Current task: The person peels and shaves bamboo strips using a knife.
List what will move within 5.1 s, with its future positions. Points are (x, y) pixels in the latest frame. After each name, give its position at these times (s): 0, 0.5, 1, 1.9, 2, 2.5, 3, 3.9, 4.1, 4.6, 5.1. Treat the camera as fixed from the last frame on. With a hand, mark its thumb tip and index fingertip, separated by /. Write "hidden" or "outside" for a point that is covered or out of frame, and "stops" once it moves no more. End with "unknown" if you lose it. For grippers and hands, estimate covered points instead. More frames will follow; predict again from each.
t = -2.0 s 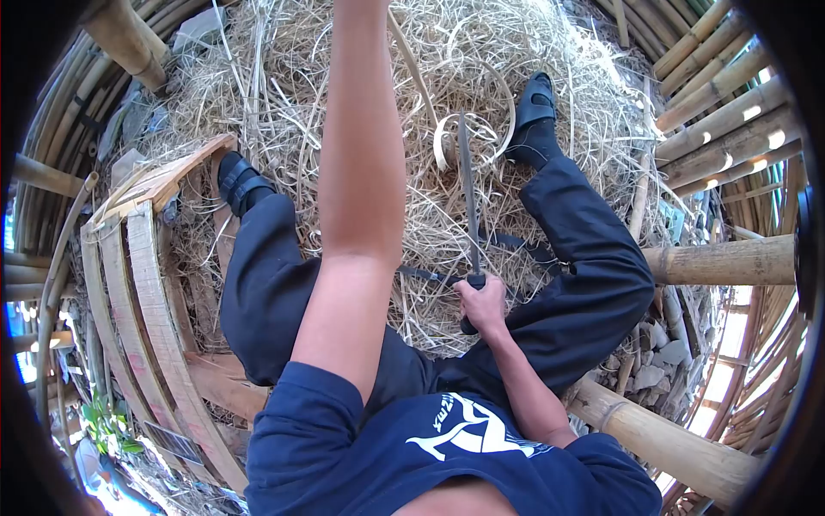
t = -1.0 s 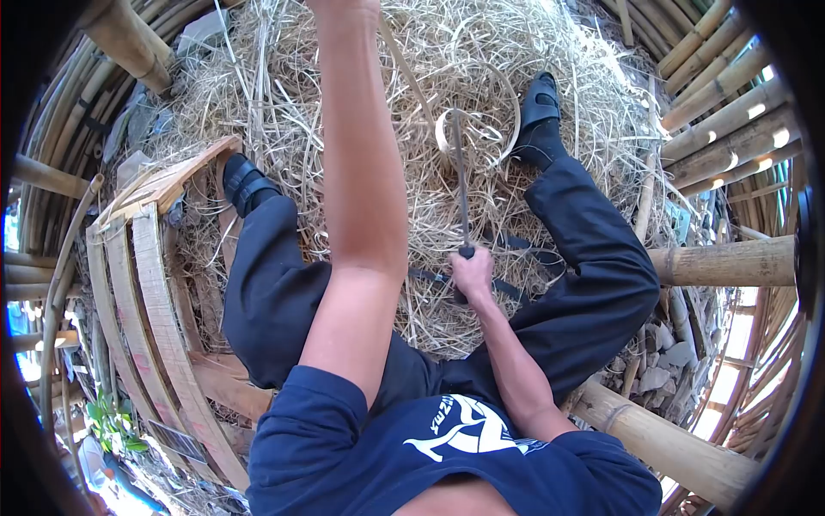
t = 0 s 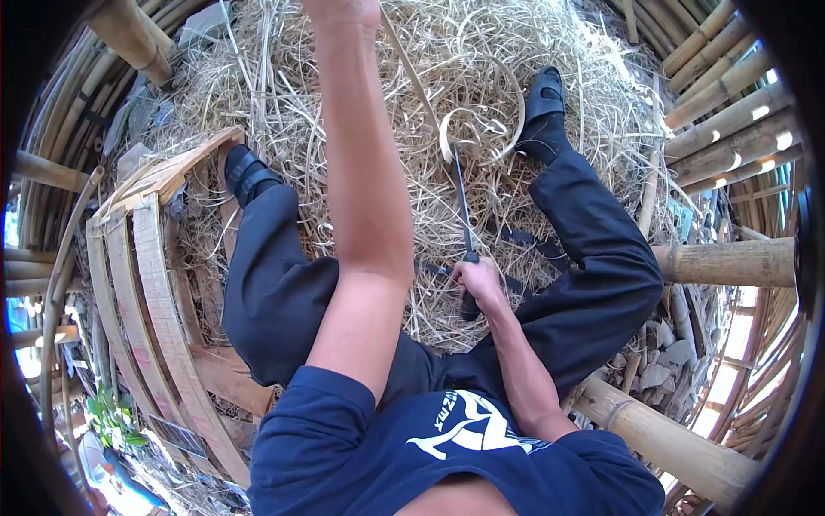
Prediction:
long knife with black handle: (465, 226) (478, 231) (464, 219) (461, 234) (468, 218) (461, 234) (546, 186) (514, 202) (462, 234) (441, 226) (432, 223)
long thin bamboo strip: (398, 46) (404, 64) (399, 57) (396, 63) (398, 66) (392, 51) (395, 62) (392, 59) (391, 47) outside outside
right hand: (455, 266)/(457, 274) (462, 252)/(462, 254) (458, 269)/(462, 274) (450, 271)/(452, 276) (464, 271)/(467, 276) (457, 277)/(456, 282) (472, 243)/(476, 249) (455, 254)/(462, 260) (453, 265)/(458, 269) (423, 273)/(431, 275) (405, 272)/(416, 270)

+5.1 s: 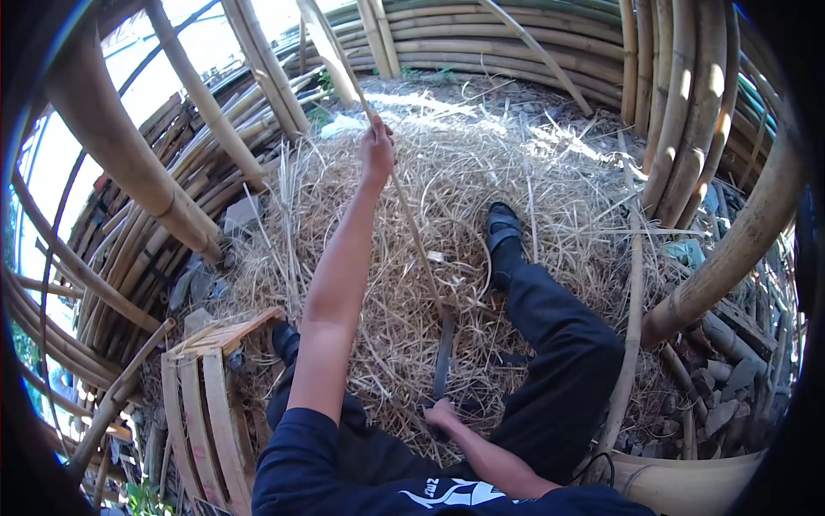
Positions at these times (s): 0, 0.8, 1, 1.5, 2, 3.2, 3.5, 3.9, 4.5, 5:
long knife with black handle: (442, 368) (437, 368) (439, 366) (437, 369) (435, 372) (396, 274) (337, 240) (358, 246) (350, 241) (346, 355)
long thin bamboo strip: (384, 155) (337, 181) (378, 185) (400, 196) (372, 189) (318, 340) (330, 369) (357, 357) (362, 338) (356, 335)
left hand: (371, 116)/(387, 135) (337, 153)/(336, 164) (394, 182)/(377, 185) (413, 214)/(412, 218) (376, 175)/(377, 181) (314, 389)/(319, 379) (329, 410)/(327, 394) (358, 417)/(349, 396) (366, 378)/(380, 378) (367, 375)/(356, 369)
right hand: (424, 410)/(437, 408) (413, 411)/(442, 400) (414, 413)/(443, 401) (417, 412)/(440, 403) (412, 396)/(438, 391) (396, 317)/(403, 321) (348, 293)/(373, 292) (347, 290)/(367, 296) (355, 293)/(367, 294) (418, 342)/(419, 329)

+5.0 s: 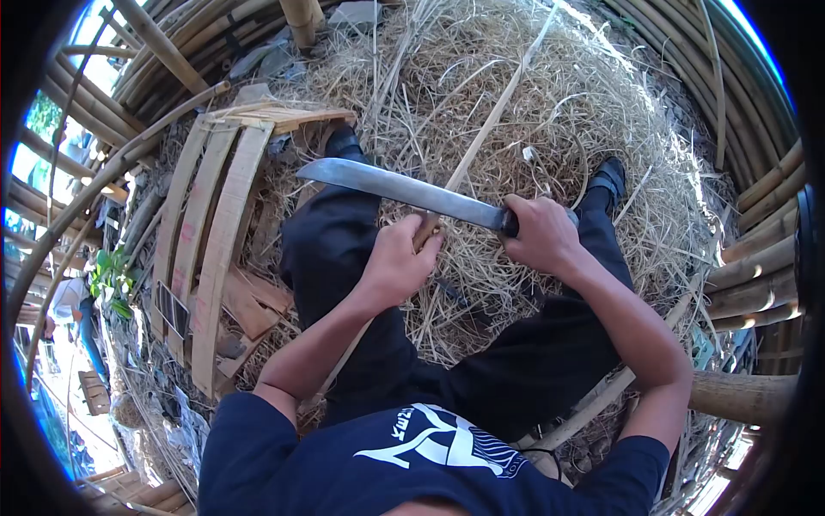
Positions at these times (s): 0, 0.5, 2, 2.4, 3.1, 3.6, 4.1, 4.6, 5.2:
long knife with black handle: (425, 196) (412, 207) (451, 190) (604, 119) (448, 170) (426, 192) (416, 194) (418, 208) (418, 207)
long thin bamboo strip: (454, 183) (446, 197) (425, 219) (384, 197) (435, 205) (440, 209) (439, 222) (455, 200) (437, 225)
left hand: (439, 232)/(428, 217) (432, 239)/(435, 241) (403, 272)/(408, 261) (363, 288)/(368, 262) (413, 267)/(410, 239) (427, 235)/(438, 233) (428, 239)/(436, 244) (448, 243)/(452, 241) (438, 253)/(445, 243)
right hand: (509, 231)/(516, 219) (471, 255)/(491, 252) (533, 205)/(537, 194) (608, 186)/(617, 197) (533, 220)/(535, 211) (514, 231)/(520, 225) (500, 242)/(505, 235) (505, 247)/(511, 242) (507, 228)/(509, 220)

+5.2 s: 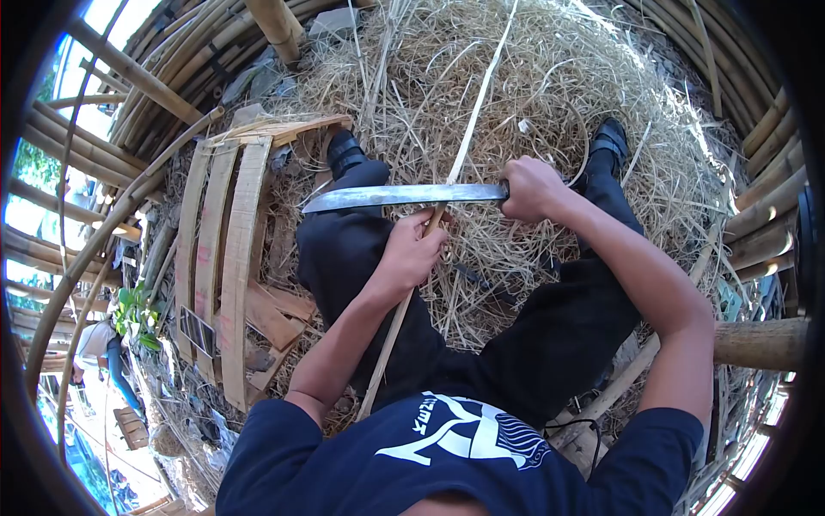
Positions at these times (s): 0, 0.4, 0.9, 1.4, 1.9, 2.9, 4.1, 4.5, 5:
long knife with black handle: (423, 193) (549, 101) (428, 187) (421, 206) (416, 215) (420, 207) (472, 139) (474, 163) (483, 133)
long thin bamboo strip: (442, 208) (440, 189) (442, 203) (450, 195) (446, 201) (454, 193) (454, 195) (456, 190) (443, 190)
left hand: (447, 235)/(453, 224) (427, 227)/(435, 238) (428, 217)/(437, 225) (443, 225)/(449, 231) (441, 227)/(450, 235) (443, 234)/(446, 225) (439, 248)/(436, 223) (437, 247)/(431, 219) (426, 248)/(423, 226)
right hand: (513, 200)/(515, 193) (585, 158)/(594, 157) (515, 209)/(515, 196) (508, 231)/(505, 215) (505, 235)/(506, 228) (513, 222)/(511, 214) (548, 175)/(549, 172) (557, 179)/(554, 174) (560, 158)/(564, 154)

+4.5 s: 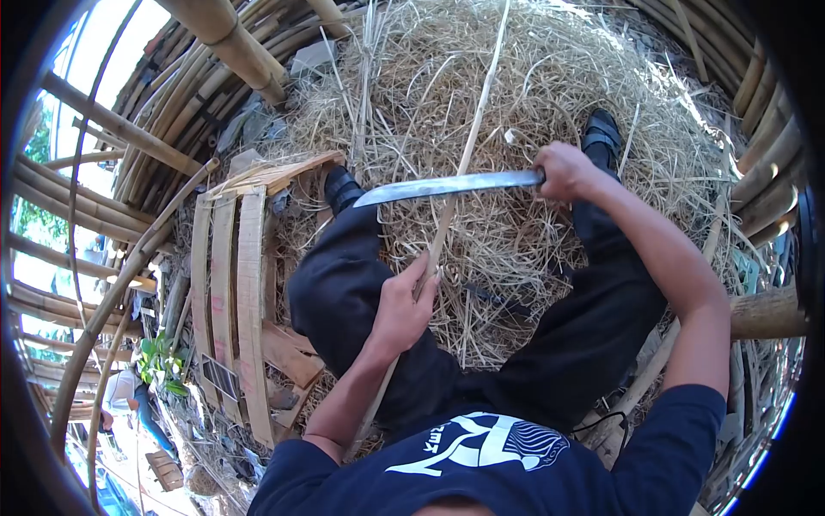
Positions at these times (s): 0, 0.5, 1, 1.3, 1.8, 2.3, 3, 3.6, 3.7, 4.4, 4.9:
long knife with black handle: (464, 183) (468, 152) (485, 131) (431, 212) (458, 187) (460, 195) (553, 91) (508, 147) (460, 122) (478, 154) (431, 234)
long thin bamboo strip: (446, 217) (433, 219) (432, 215) (444, 197) (446, 206) (455, 218) (457, 210) (438, 203) (456, 205) (466, 233) (461, 225)
left hand: (435, 276)/(426, 249) (424, 278)/(419, 256) (412, 311)/(412, 292) (414, 311)/(414, 288) (416, 315)/(415, 289) (418, 323)/(417, 292) (398, 365)/(397, 335) (427, 279)/(433, 263) (447, 266)/(454, 258) (462, 272)/(466, 283) (459, 270)/(453, 281)
right hand: (549, 186)/(545, 181) (549, 164)/(553, 158) (558, 162)/(563, 155) (521, 200)/(522, 189) (548, 189)/(547, 179) (548, 194)/(551, 184) (585, 141)/(592, 140) (493, 166)/(516, 184) (470, 176)/(494, 197) (480, 194)/(497, 207) (508, 255)/(518, 244)

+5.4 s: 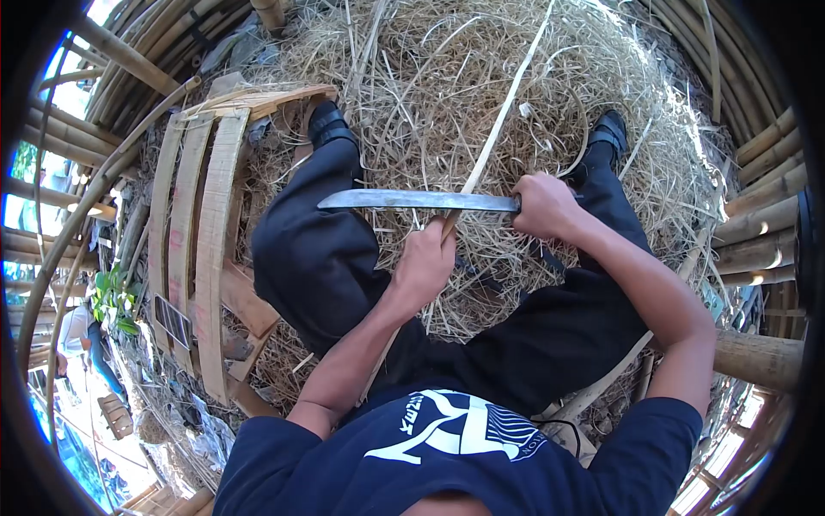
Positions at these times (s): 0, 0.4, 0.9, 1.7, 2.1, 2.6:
long knife with black handle: (436, 200) (549, 102) (441, 197) (478, 158) (519, 118) (516, 115)
left hand: (451, 232)/(448, 229) (444, 234)/(432, 243) (460, 225)/(468, 215) (461, 223)/(465, 205) (455, 242)/(454, 218) (452, 247)/(449, 220)
right hand: (521, 218)/(529, 210) (579, 161)/(587, 161) (529, 217)/(526, 211) (552, 195)/(545, 190) (569, 161)/(571, 161) (566, 160)/(570, 155)

